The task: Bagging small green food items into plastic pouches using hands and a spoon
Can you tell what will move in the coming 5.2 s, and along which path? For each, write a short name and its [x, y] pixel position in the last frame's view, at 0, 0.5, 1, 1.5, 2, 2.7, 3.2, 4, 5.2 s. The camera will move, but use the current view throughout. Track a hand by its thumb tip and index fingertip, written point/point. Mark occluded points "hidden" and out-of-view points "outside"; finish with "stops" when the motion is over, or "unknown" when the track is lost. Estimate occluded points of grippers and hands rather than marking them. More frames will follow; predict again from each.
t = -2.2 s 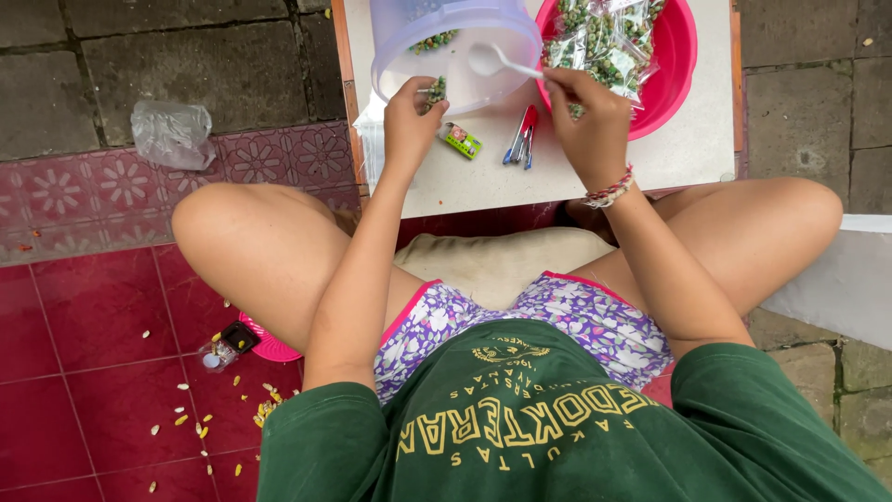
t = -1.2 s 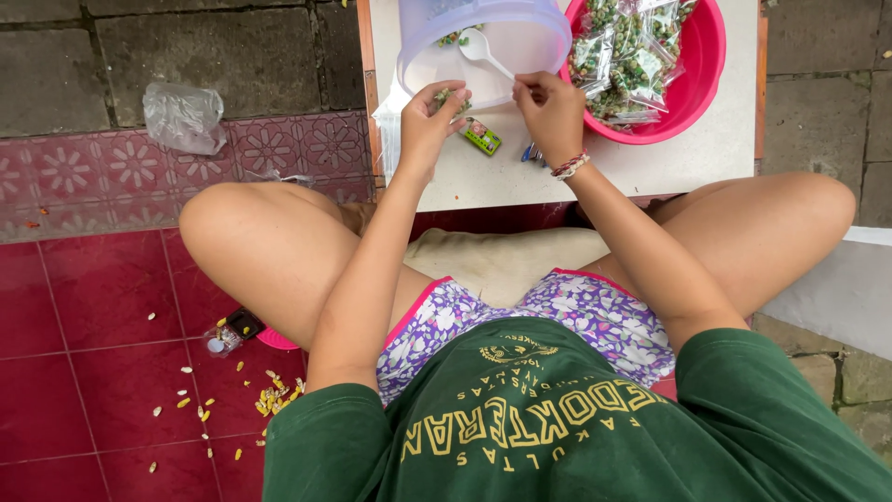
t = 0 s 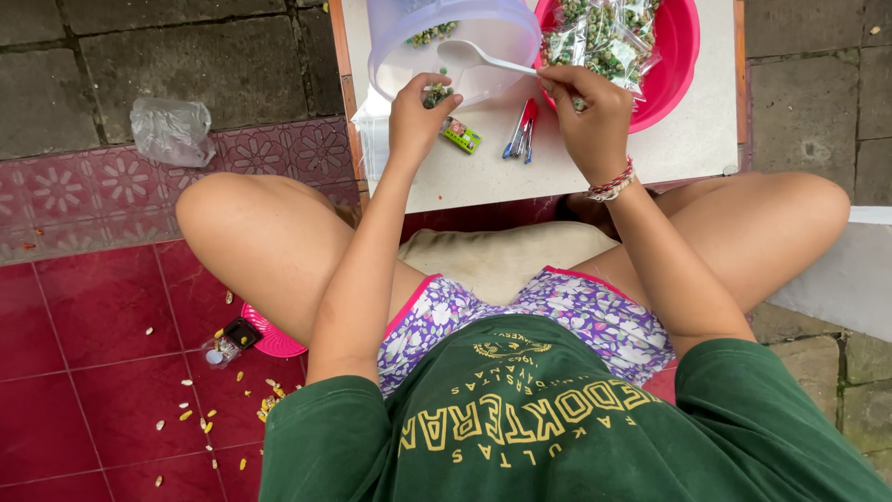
white plastic spoon: [482, 59] [469, 76] [439, 59] stops
clear pouch of green snacks: [436, 95] [449, 92] [468, 111] [479, 109] [486, 113] [481, 113] [479, 119] stops
left hand: [458, 97]/[450, 85] [443, 72]/[453, 67] [471, 87]/[478, 80] [474, 88]/[484, 84] [486, 94]/[488, 95] [474, 88]/[478, 83] [478, 105]/[484, 102] [472, 91]/[477, 85] [480, 82]/[488, 89]
right hand: [552, 80]/[542, 73] [515, 104]/[510, 81] [478, 100]/[482, 100] [481, 94]/[491, 95] [490, 86]/[498, 91] [483, 99]/[492, 96] [474, 102]/[483, 97] [478, 105]/[486, 92] [514, 98]/[505, 95]

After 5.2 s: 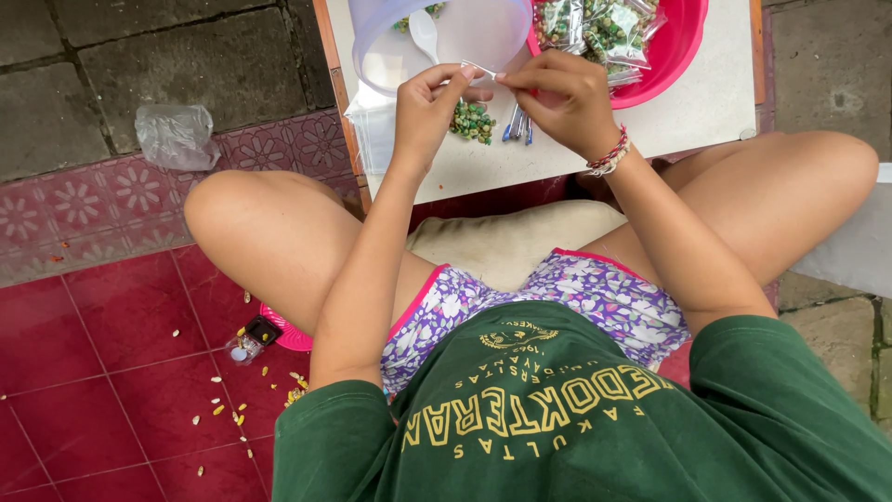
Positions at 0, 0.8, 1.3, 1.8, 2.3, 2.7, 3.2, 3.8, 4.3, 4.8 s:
left hand: [473, 69]/[483, 75] [462, 68]/[474, 67] [454, 81]/[466, 55] [459, 74]/[457, 47] [466, 73]/[465, 47] [464, 70]/[464, 44] [475, 74]/[479, 66] [480, 78]/[483, 69] [468, 68]/[476, 64] [487, 83]/[484, 84]
right hand: [510, 82]/[500, 80] [502, 71]/[498, 64] [498, 77]/[492, 81] [497, 78]/[488, 76] [499, 72]/[507, 42] [498, 70]/[507, 37] [496, 73]/[504, 43] [485, 80]/[490, 74] [490, 70]/[495, 63] [485, 81]/[489, 80]

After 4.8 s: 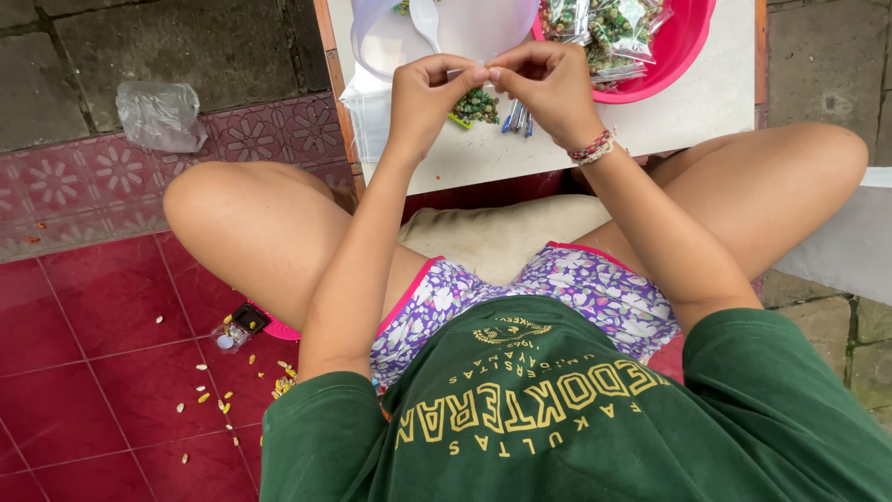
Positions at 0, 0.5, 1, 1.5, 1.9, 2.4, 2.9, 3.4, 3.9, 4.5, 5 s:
clear pouch of green snacks: [475, 102] [476, 110] [451, 99] [459, 104] [461, 108] [472, 117] [468, 121] [473, 111] [473, 115] [473, 115] [485, 120]
small blue metal stapler: [519, 119] [519, 119] [519, 119] [521, 103] [508, 119] [507, 69] [507, 66] [515, 54] [507, 62] [505, 64] [499, 68]
left hand: [488, 72]/[484, 73] [471, 85]/[477, 82] [445, 72]/[449, 71] [456, 77]/[458, 72] [460, 84]/[461, 79] [476, 93]/[480, 85] [475, 99]/[482, 89] [464, 84]/[467, 79] [467, 84]/[472, 80] [476, 96]/[474, 75] [482, 118]/[467, 58]
right hand: [485, 70]/[489, 69] [489, 79]/[495, 76] [524, 100]/[540, 100] [528, 125]/[545, 84] [506, 132]/[513, 118] [495, 87]/[487, 46] [496, 85]/[486, 51] [497, 70]/[497, 33] [492, 77]/[488, 45] [489, 76]/[490, 44] [484, 80]/[486, 47]

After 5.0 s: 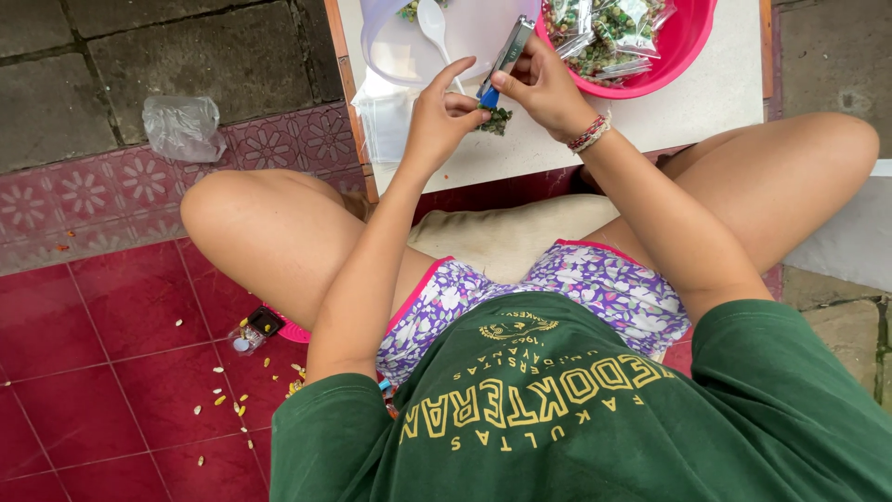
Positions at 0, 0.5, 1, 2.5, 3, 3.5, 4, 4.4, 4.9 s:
clear pouch of green snacks: [492, 117] [465, 101] [504, 119] hidden hidden hidden hidden hidden hidden
small blue metal stapler: [505, 63] [513, 118] stops
left hand: [489, 115]/[474, 57] [459, 98]/[462, 82] [498, 124]/[502, 97] [372, 146]/[354, 133] [423, 114]/[393, 96] [432, 112]/[384, 90] [430, 107]/[381, 85] [427, 105]/[380, 85] [421, 108]/[370, 90]
right hand: [491, 76]/[492, 46] [516, 141]/[534, 116] [514, 118]/[524, 119] [666, 105]/[676, 84] [651, 97]/[667, 77] [645, 110]/[673, 84] [644, 98]/[674, 78] [646, 112]/[654, 92] [640, 98]/[674, 78]

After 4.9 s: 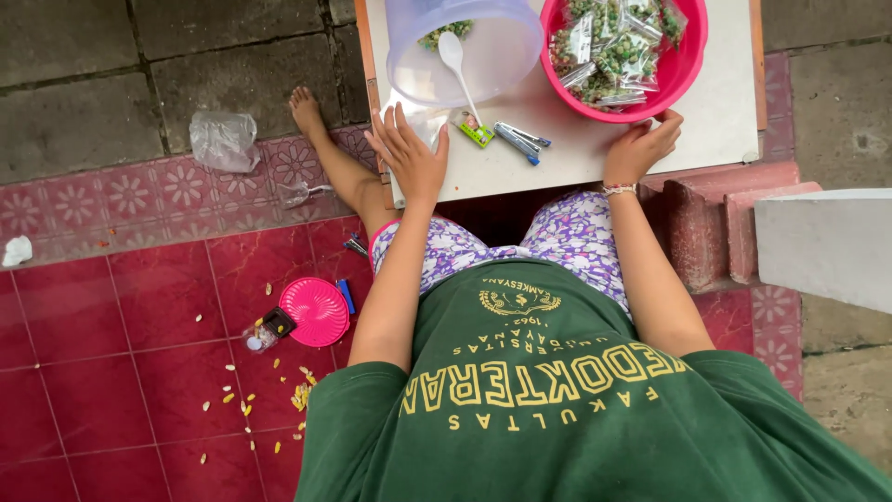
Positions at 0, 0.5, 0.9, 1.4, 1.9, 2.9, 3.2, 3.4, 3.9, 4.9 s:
empty clear plastic pouch: [651, 124] [653, 125] [654, 121] [654, 122] [649, 123] [557, 140] [483, 130] [482, 132] [480, 127] [471, 130]
left hand: [443, 125]/[398, 106] [419, 139]/[408, 120] [422, 144]/[391, 127] [426, 138]/[409, 123] [421, 136]/[408, 119] [454, 129]/[447, 104] [478, 138]/[470, 110] [489, 148]/[469, 105] [481, 138]/[480, 133] [471, 140]/[468, 131]
right hand: [648, 125]/[679, 107] [647, 126]/[673, 107] [646, 125]/[667, 107] [641, 125]/[666, 105] [641, 123]/[673, 103] [539, 124]/[547, 106] [492, 111]/[502, 108] [491, 118]/[502, 113] [494, 122]/[493, 111] [492, 141]/[481, 130]

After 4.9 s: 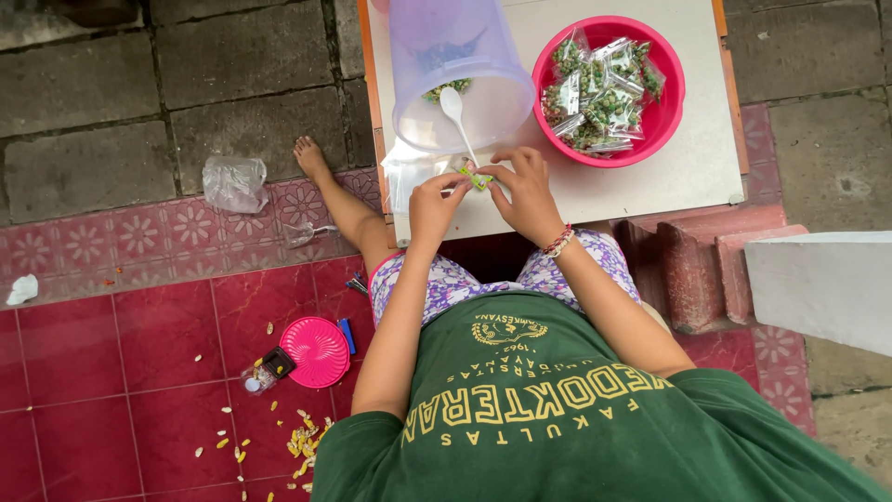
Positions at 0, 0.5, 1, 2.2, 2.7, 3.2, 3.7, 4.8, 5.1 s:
white plastic spoon: [459, 124] [459, 124] [459, 124] [460, 121] [476, 124] [475, 118] [484, 111] [500, 130] [475, 123]
empty clear plastic pouch: [471, 176] [470, 176] [474, 178] [452, 176] [446, 176] [446, 175] [449, 170] [446, 156] [446, 164]
left hand: [471, 185]/[468, 177] [474, 187]/[476, 178] [478, 207]/[488, 172] [461, 193]/[456, 181] [462, 194]/[456, 183] [462, 192]/[455, 181] [455, 191]/[446, 179] [451, 167]/[436, 144] [451, 173]/[437, 156]
right hand: [491, 185]/[481, 176] [489, 197]/[481, 184] [487, 206]/[489, 202] [483, 164]/[481, 153] [498, 138]/[493, 128] [499, 130]/[491, 124] [516, 134]/[511, 121] [525, 150]/[517, 144] [506, 140]/[500, 129]

